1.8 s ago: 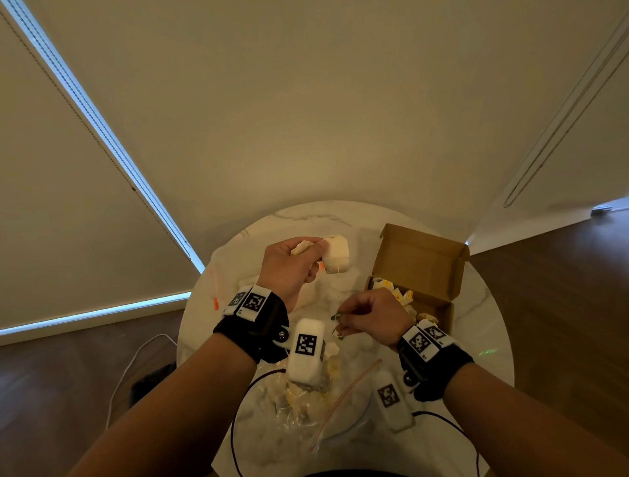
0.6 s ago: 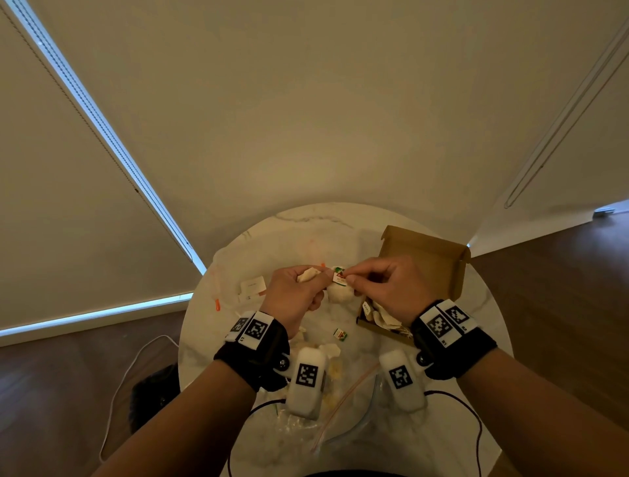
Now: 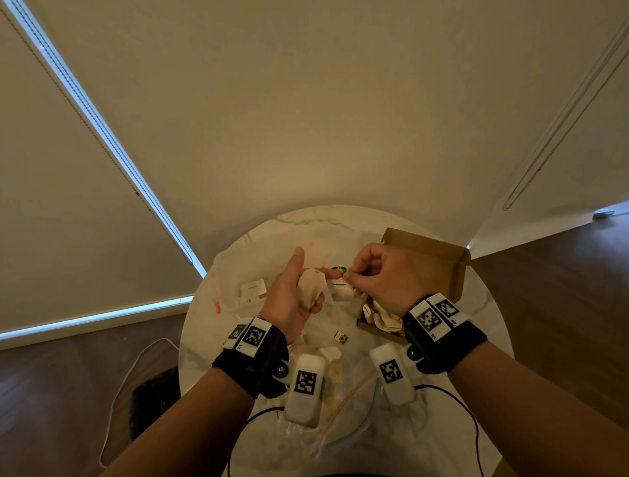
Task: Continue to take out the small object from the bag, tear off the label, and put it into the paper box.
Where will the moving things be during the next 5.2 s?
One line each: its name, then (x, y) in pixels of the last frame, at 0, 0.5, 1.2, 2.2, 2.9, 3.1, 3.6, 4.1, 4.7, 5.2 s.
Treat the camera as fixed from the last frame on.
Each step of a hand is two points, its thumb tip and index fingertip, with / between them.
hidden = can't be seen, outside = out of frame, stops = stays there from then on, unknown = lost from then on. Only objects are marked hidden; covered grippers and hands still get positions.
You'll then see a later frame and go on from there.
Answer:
tea bag with green tag: (341, 288) (325, 280) (304, 269) hidden hidden hidden hidden hidden hidden hidden
tea bag with yellow tag: (312, 286) (312, 288) (359, 293) (351, 273) (342, 259) (343, 258) (341, 264) (348, 299) (342, 299) (346, 284)
tea bag with yellow tag: hidden hidden hidden (308, 268) (306, 255) (306, 253) (304, 256) (315, 286) (312, 280) (328, 274)
left hand: (300, 247)/(338, 276) (305, 253)/(334, 272) (285, 259)/(302, 258) (338, 270)/(337, 269) (332, 256)/(329, 257) (332, 255)/(329, 255) (331, 258)/(327, 257) (341, 295)/(337, 294) (340, 287)/(338, 288) (329, 254)/(344, 269)
right hand: (347, 273)/(354, 270) (319, 276)/(319, 274) (360, 282)/(358, 279) (361, 291)/(344, 264) (351, 316)/(346, 313) (352, 312)/(350, 310) (352, 294)/(348, 302) (347, 262)/(346, 262) (350, 283)/(349, 282) (352, 277)/(349, 253)

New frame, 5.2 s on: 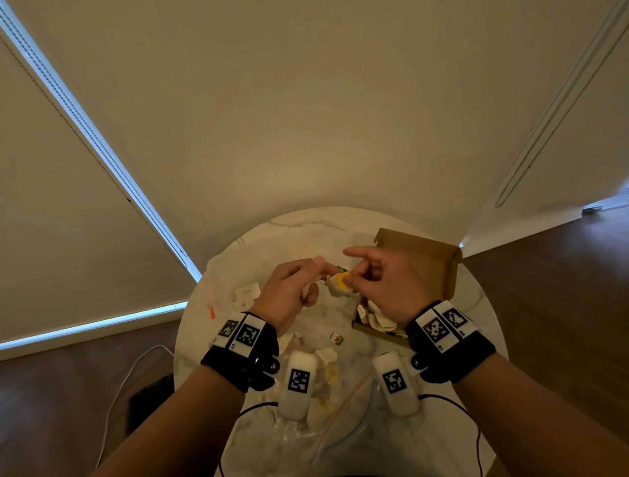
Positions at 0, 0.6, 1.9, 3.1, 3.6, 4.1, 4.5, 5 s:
tea bag with yellow tag: (339, 285) (382, 282) hidden hidden hidden hidden hidden hidden
tea bag with green tag: (326, 355) hidden hidden (334, 317) (335, 306) (338, 277) (335, 271) (339, 277)
tea bag with yellow tag: (321, 276) (338, 270) (276, 306) (311, 315) (306, 302) (302, 272) (299, 266) (300, 272)
left hand: (321, 256)/(337, 271) (352, 272)/(351, 261) (281, 307)/(286, 303) (337, 324)/(333, 317) (332, 299)/(331, 302) (328, 267)/(329, 267) (325, 261)/(325, 260) (326, 267)/(328, 266)
right hand: (346, 278)/(342, 255) (389, 272)/(391, 271) (323, 357)/(324, 348) (340, 315)/(343, 320) (340, 310)/(343, 317) (335, 332)/(330, 335) (345, 340)/(338, 333) (345, 313)/(338, 313)

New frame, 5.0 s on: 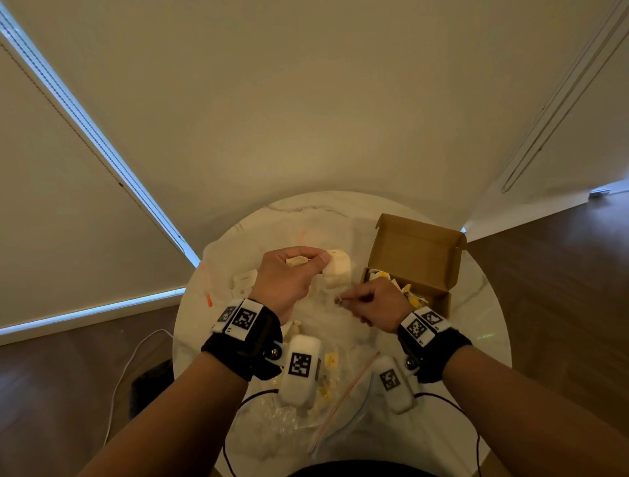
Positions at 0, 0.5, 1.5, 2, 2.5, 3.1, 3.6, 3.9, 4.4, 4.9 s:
tea bag with green tag: (337, 267) (337, 298) (342, 287) (322, 280) (304, 273) hidden hidden hidden hidden hidden
tea bag with yellow tag: (297, 261) (301, 290) (306, 291) (309, 291) (340, 276) (348, 279) (342, 259) (338, 251) (344, 255) (356, 279)
left hand: (324, 255)/(326, 254) (327, 284)/(329, 287) (320, 267)/(321, 278) (296, 248)/(335, 275) (299, 265)/(305, 266) (339, 274)/(336, 271) (330, 255)/(330, 254) (326, 247)/(328, 244) (330, 246)/(332, 244) (341, 272)/(344, 269)
right hand: (344, 302)/(336, 302) (339, 263)/(335, 256) (345, 283)/(350, 277) (313, 289)/(316, 281) (342, 262)/(336, 260) (345, 267)/(349, 261) (348, 311)/(319, 286) (334, 316)/(317, 305) (345, 304)/(342, 301) (360, 266)/(352, 263)

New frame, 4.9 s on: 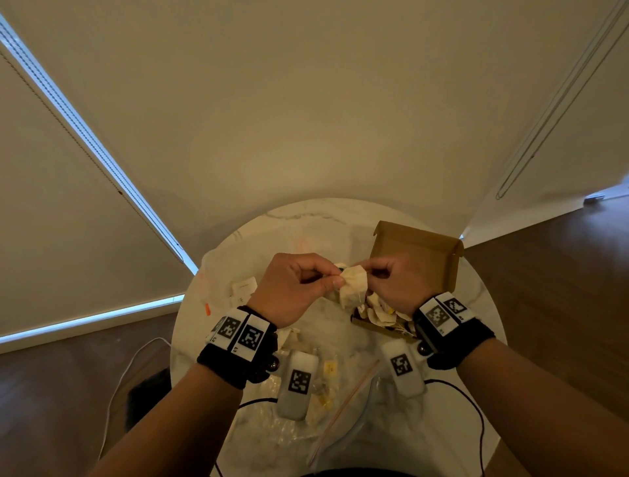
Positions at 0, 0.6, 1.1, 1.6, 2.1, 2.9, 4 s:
tea bag with yellow tag: (353, 286) (348, 294) (348, 295) (351, 284) (361, 287) (424, 301) hidden
clear zip bag: (318, 409) (318, 409) (318, 409) (318, 409) (318, 409) (318, 409) (314, 387)
left hand: (339, 279)/(341, 277) (341, 283)/(342, 283) (338, 277)/(338, 277) (331, 260)/(346, 265) (353, 277)/(346, 259) (328, 304)/(328, 302) (300, 394)/(314, 383)
right hand: (357, 273)/(350, 270) (355, 268)/(351, 262) (356, 276)/(350, 269) (354, 270)/(352, 252) (362, 268)/(361, 267) (424, 301)/(424, 299) (313, 408)/(316, 380)

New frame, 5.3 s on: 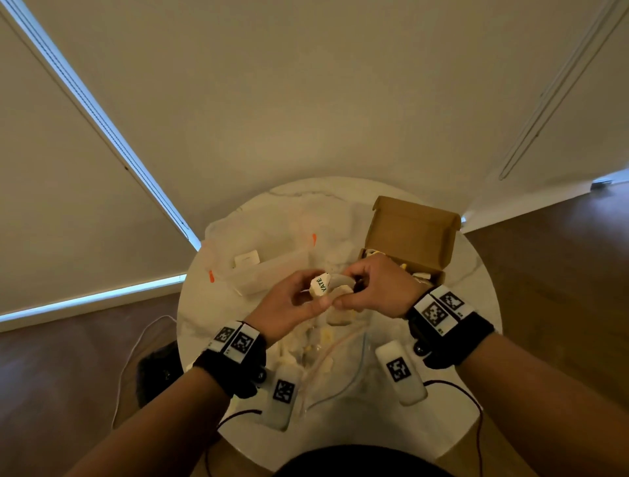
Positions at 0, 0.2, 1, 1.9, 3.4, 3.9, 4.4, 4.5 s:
tea bag with yellow tag: (337, 287) (331, 286) (322, 286) (345, 261) (337, 235) (340, 235) (344, 267) (342, 269)
tea bag with yellow tag: hidden hidden hidden (305, 281) (309, 257) (310, 254) (308, 282) (308, 285)
left hand: (335, 299)/(326, 276) (336, 290)/(337, 280) (319, 264)/(323, 262) (311, 260)/(318, 256) (318, 240)/(331, 232) (318, 237)/(331, 228) (321, 264)/(335, 259) (321, 267)/(334, 262)
right hand: (334, 304)/(335, 290) (326, 303)/(333, 294) (325, 275)/(330, 272) (353, 252)/(352, 246) (333, 295)/(322, 281) (338, 295)/(336, 288) (349, 252)/(341, 248) (348, 243)/(340, 239)

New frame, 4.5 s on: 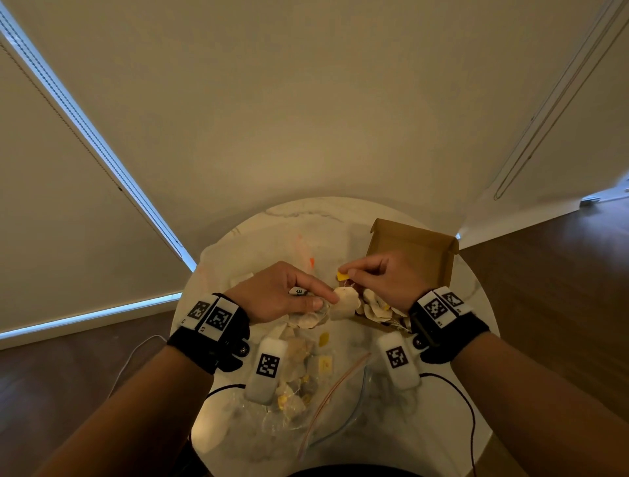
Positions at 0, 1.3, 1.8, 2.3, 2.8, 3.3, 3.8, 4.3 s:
tea bag with yellow tag: (344, 302) (343, 294) (336, 280) (329, 266) (322, 270) (328, 278) (326, 275) (320, 272)
tea bag with yellow tag: (310, 320) (316, 309) (311, 297) (316, 288) (351, 272) (350, 284) (338, 292) (343, 285)
left hand: (322, 301)/(336, 295) (326, 289)/(339, 280) (321, 276)/(336, 278) (306, 277)/(324, 268) (296, 276)/(315, 265) (305, 278)/(327, 278) (305, 276)/(328, 276) (302, 275)/(324, 272)
right hand: (349, 273)/(341, 269) (346, 278)/(354, 275) (323, 298)/(319, 294) (332, 287)/(328, 282) (362, 263)/(354, 251) (355, 269)/(351, 268) (343, 281)/(337, 279) (351, 270)/(348, 271)

